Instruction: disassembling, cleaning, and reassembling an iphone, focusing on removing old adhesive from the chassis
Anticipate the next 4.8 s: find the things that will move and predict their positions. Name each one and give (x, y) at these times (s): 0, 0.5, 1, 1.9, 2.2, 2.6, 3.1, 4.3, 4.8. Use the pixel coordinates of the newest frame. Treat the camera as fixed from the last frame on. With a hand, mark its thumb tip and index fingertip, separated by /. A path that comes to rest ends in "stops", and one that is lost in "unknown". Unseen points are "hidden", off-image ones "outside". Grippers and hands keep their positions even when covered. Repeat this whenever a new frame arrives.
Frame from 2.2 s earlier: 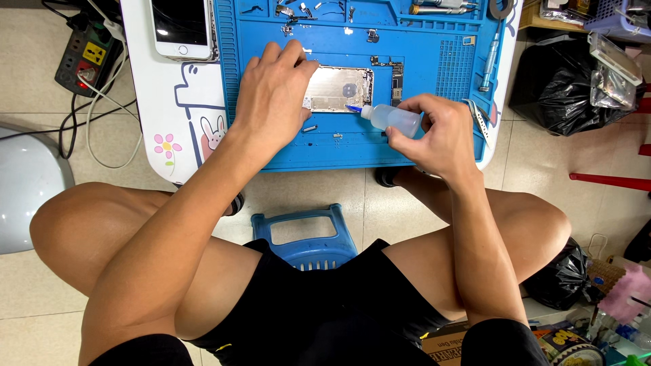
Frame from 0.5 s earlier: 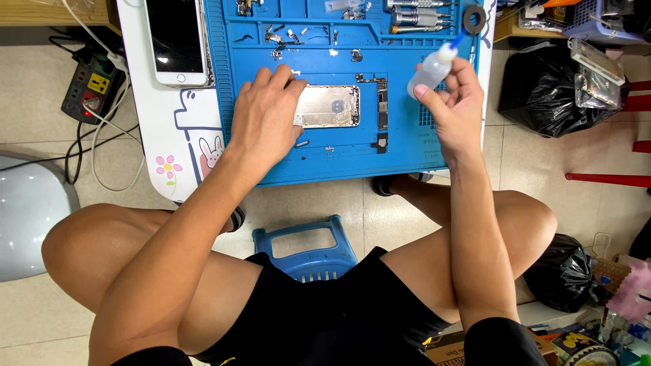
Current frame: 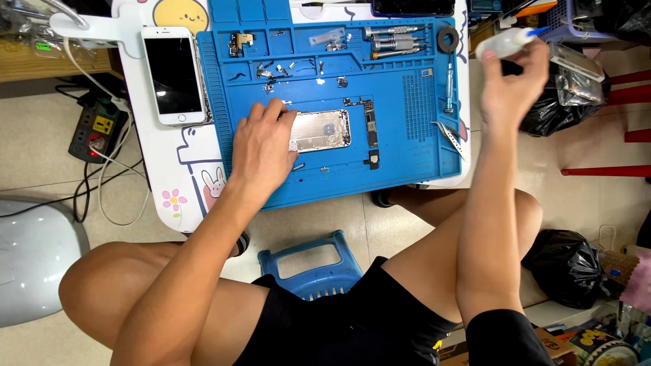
clear squeeze bottle with blue nozzle: (505, 43) (480, 56) stops
small black scraper tool: (512, 67) (483, 77) (497, 82) (393, 161) (380, 161) (362, 144) (356, 144) (342, 157) (338, 143)
left hand: (292, 153)/(292, 110) (292, 154)/(291, 111) (293, 153)/(292, 111) (367, 178)/(362, 170) (365, 179)/(359, 172) (347, 150)/(348, 147) (346, 140)/(352, 132) (319, 147)/(326, 122) (319, 148)/(326, 123)
right hand: (484, 53)/(511, 41) (468, 63)/(491, 58) (481, 84)/(502, 67) (419, 134)/(407, 126) (399, 142)/(394, 137) (361, 143)/(353, 135) (358, 147)/(355, 137) (348, 155)/(339, 150) (348, 145)/(339, 144)

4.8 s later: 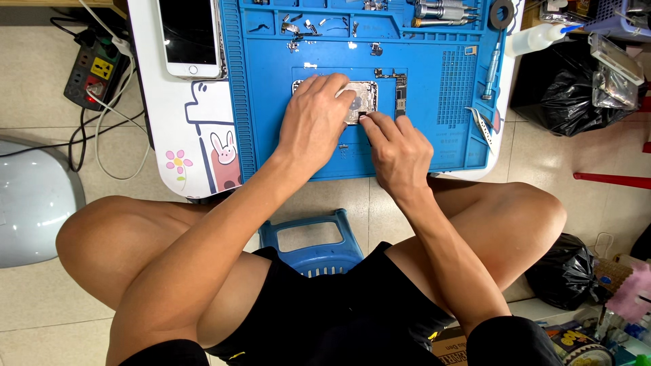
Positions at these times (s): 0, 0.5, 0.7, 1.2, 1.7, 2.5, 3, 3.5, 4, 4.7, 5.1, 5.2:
small black scraper tool: (364, 119) (364, 114) (363, 116) (363, 116) (364, 117) (364, 118) (393, 108) stops
right hand: (375, 123)/(365, 121) (376, 120)/(366, 117) (376, 120)/(365, 117) (376, 120)/(366, 117) (373, 118)/(364, 118) (369, 118)/(363, 116) (381, 109)/(376, 105) (382, 107)/(381, 103) (379, 106)/(379, 104) (376, 107)/(376, 110) stops

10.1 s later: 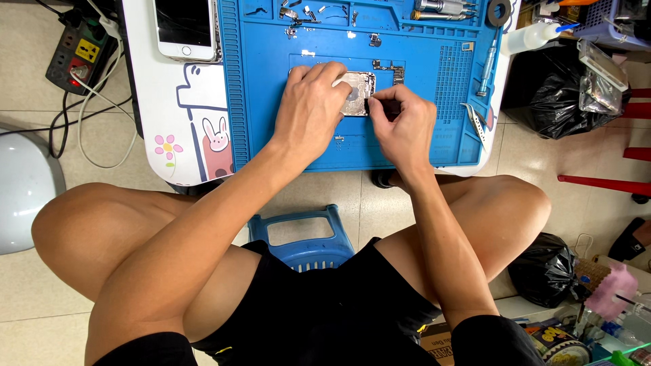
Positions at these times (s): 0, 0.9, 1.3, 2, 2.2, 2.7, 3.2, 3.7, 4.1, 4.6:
small black scraper tool: (388, 106) (383, 107) (385, 105) (382, 109) (381, 109) (373, 113) (366, 112) (355, 111) (357, 108) (389, 97)
right hand: (373, 100)/(372, 103) (371, 102)/(370, 105) (370, 101)/(370, 103) (368, 101)/(368, 104) (366, 102)/(367, 106) (360, 108)/(359, 108) (362, 109)/(360, 111) (364, 110)/(357, 111) (366, 107)/(359, 107) (378, 93)/(374, 91)

